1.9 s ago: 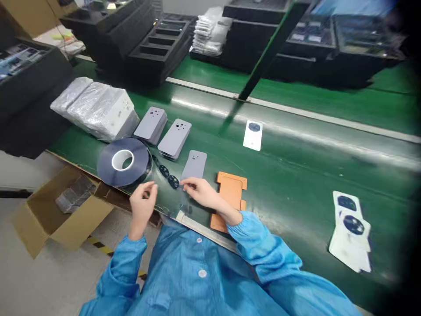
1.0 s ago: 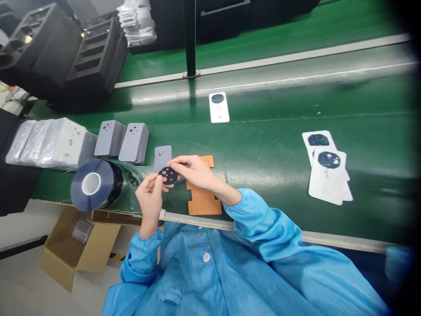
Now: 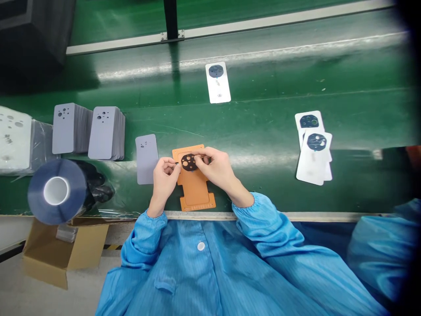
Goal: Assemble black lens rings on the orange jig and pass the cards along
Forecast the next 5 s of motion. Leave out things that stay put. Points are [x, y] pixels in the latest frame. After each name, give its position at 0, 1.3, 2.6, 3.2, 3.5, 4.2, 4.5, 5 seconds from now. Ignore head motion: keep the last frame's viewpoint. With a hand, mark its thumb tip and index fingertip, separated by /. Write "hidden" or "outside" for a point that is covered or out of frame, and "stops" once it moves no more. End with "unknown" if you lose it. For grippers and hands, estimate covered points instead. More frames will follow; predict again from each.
grey and white phone back card: [147, 159] [147, 159] [149, 165] [190, 176] stops
left hand: [182, 165]/[174, 164] [184, 165]/[175, 164] [146, 178]/[133, 179] [189, 192]/[185, 187] [189, 195]/[195, 179] [192, 191]/[193, 168] [192, 189]/[194, 169] [193, 186]/[195, 171]
right hand: [197, 158]/[191, 156] [198, 157]/[191, 153] [205, 151]/[200, 150] [196, 164]/[187, 151] [197, 163]/[189, 152] [196, 163]/[190, 150] [202, 171]/[189, 164] [203, 171]/[190, 163]

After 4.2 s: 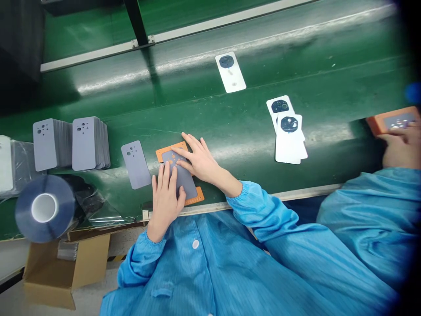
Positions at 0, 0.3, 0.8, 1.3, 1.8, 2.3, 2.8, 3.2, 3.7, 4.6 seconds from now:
black lens ring: hidden hidden hidden hidden [159, 164] [155, 145] [162, 82] [171, 80] stops
black lens ring: hidden hidden hidden hidden [94, 206] [94, 206] [94, 206] [99, 201] [105, 194] [88, 204]
grey and white phone back card: [180, 174] [181, 175] [181, 175] [182, 175] [166, 181] [164, 159] [163, 93] [173, 90] stops
left hand: [179, 188]/[177, 166] [180, 186]/[178, 166] [180, 183]/[179, 168] [165, 185]/[162, 177] [157, 181]/[159, 181] [131, 190]/[129, 182] [84, 229]/[87, 225] [99, 211]/[107, 203] [108, 199]/[106, 194] [70, 214]/[70, 212]
right hand: [180, 160]/[173, 149] [187, 168]/[174, 163] [187, 168]/[174, 162] [187, 172]/[183, 165] [168, 198]/[158, 186] [165, 172]/[163, 159] [158, 97]/[163, 97] [143, 122]/[145, 122] [113, 195]/[108, 197] [120, 191]/[110, 191]

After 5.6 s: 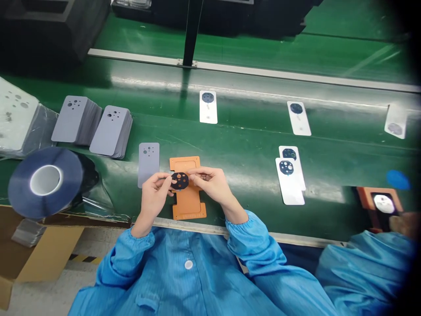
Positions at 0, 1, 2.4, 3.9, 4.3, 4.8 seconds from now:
black lens ring: [180, 181] [186, 172] stops
left hand: [174, 175]/[171, 178] [175, 174]/[171, 174] [178, 173]/[170, 175] [149, 173]/[137, 172] [142, 177]/[134, 180] [150, 179]/[134, 176]
right hand: [189, 177]/[186, 174] [193, 169]/[188, 166] [194, 167]/[187, 164] [195, 172]/[198, 171] [199, 172]/[199, 170] [199, 170]/[200, 168]

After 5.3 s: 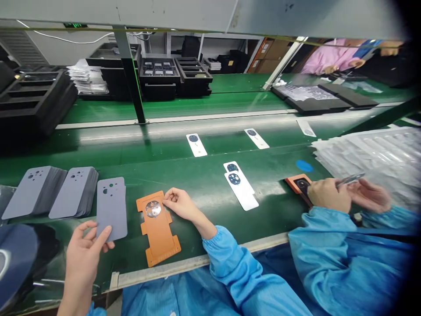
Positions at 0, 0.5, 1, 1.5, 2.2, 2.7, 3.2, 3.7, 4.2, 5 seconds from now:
black lens ring: [153, 209] hidden hidden hidden hidden [118, 219] [137, 152] [143, 147] stops
grey and white phone back card: [111, 209] [148, 222] [151, 226] [150, 227] [138, 233] [118, 236] [137, 161] [141, 155] stops
roll of blue film: [3, 262] [3, 262] [3, 262] [3, 262] [3, 262] [3, 262] [3, 262] [3, 262] [3, 262] [14, 272]
left hand: [114, 226]/[96, 227] [146, 240]/[138, 224] [152, 245]/[146, 222] [152, 228]/[151, 205] [128, 237]/[131, 222] [125, 233]/[122, 220] [98, 234]/[96, 228] [96, 237]/[94, 231] [44, 275]/[45, 281] [106, 263]/[112, 263]
right hand: [163, 203]/[165, 201] [157, 212]/[152, 191] [163, 213]/[156, 197] [161, 221]/[150, 206] [150, 241]/[146, 221] [145, 245]/[143, 222] [152, 165]/[153, 159] [154, 164]/[156, 160] [105, 218]/[106, 216] [113, 251]/[108, 261]

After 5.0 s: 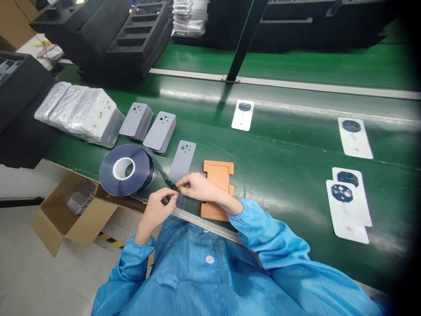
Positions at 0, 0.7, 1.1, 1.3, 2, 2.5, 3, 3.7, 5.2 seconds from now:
black lens ring: [171, 185] [157, 180] [195, 180] [208, 180] [220, 175] stops
left hand: [175, 195]/[178, 197] [149, 182]/[149, 184] [188, 177]/[187, 176] [202, 177]/[202, 175] [207, 182]/[211, 178] [209, 173]/[205, 175] [211, 174]/[205, 175] [208, 174]/[203, 175] [177, 170]/[172, 170]
right hand: [181, 190]/[176, 194] [185, 185]/[177, 186] [205, 171]/[199, 171] [216, 179]/[212, 176] [229, 175]/[224, 170] [230, 176]/[223, 169] [229, 174]/[222, 168] [227, 174]/[223, 168] [238, 173]/[230, 169]

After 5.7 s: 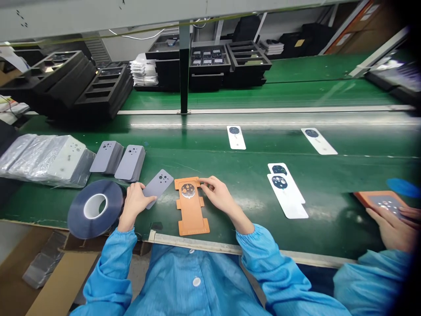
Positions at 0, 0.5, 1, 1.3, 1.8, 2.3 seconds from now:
grey and white phone back card: [157, 187] [185, 195] [191, 202] stops
left hand: [154, 196]/[144, 190] [183, 206]/[181, 198] [187, 215]/[184, 198] [187, 219]/[182, 196] [187, 218]/[186, 191] [188, 219]/[187, 190]
right hand: [202, 185]/[197, 182] [193, 188]/[190, 170] [200, 195]/[193, 179] [199, 196]/[192, 182] [198, 197]/[192, 181] [197, 201]/[185, 188]

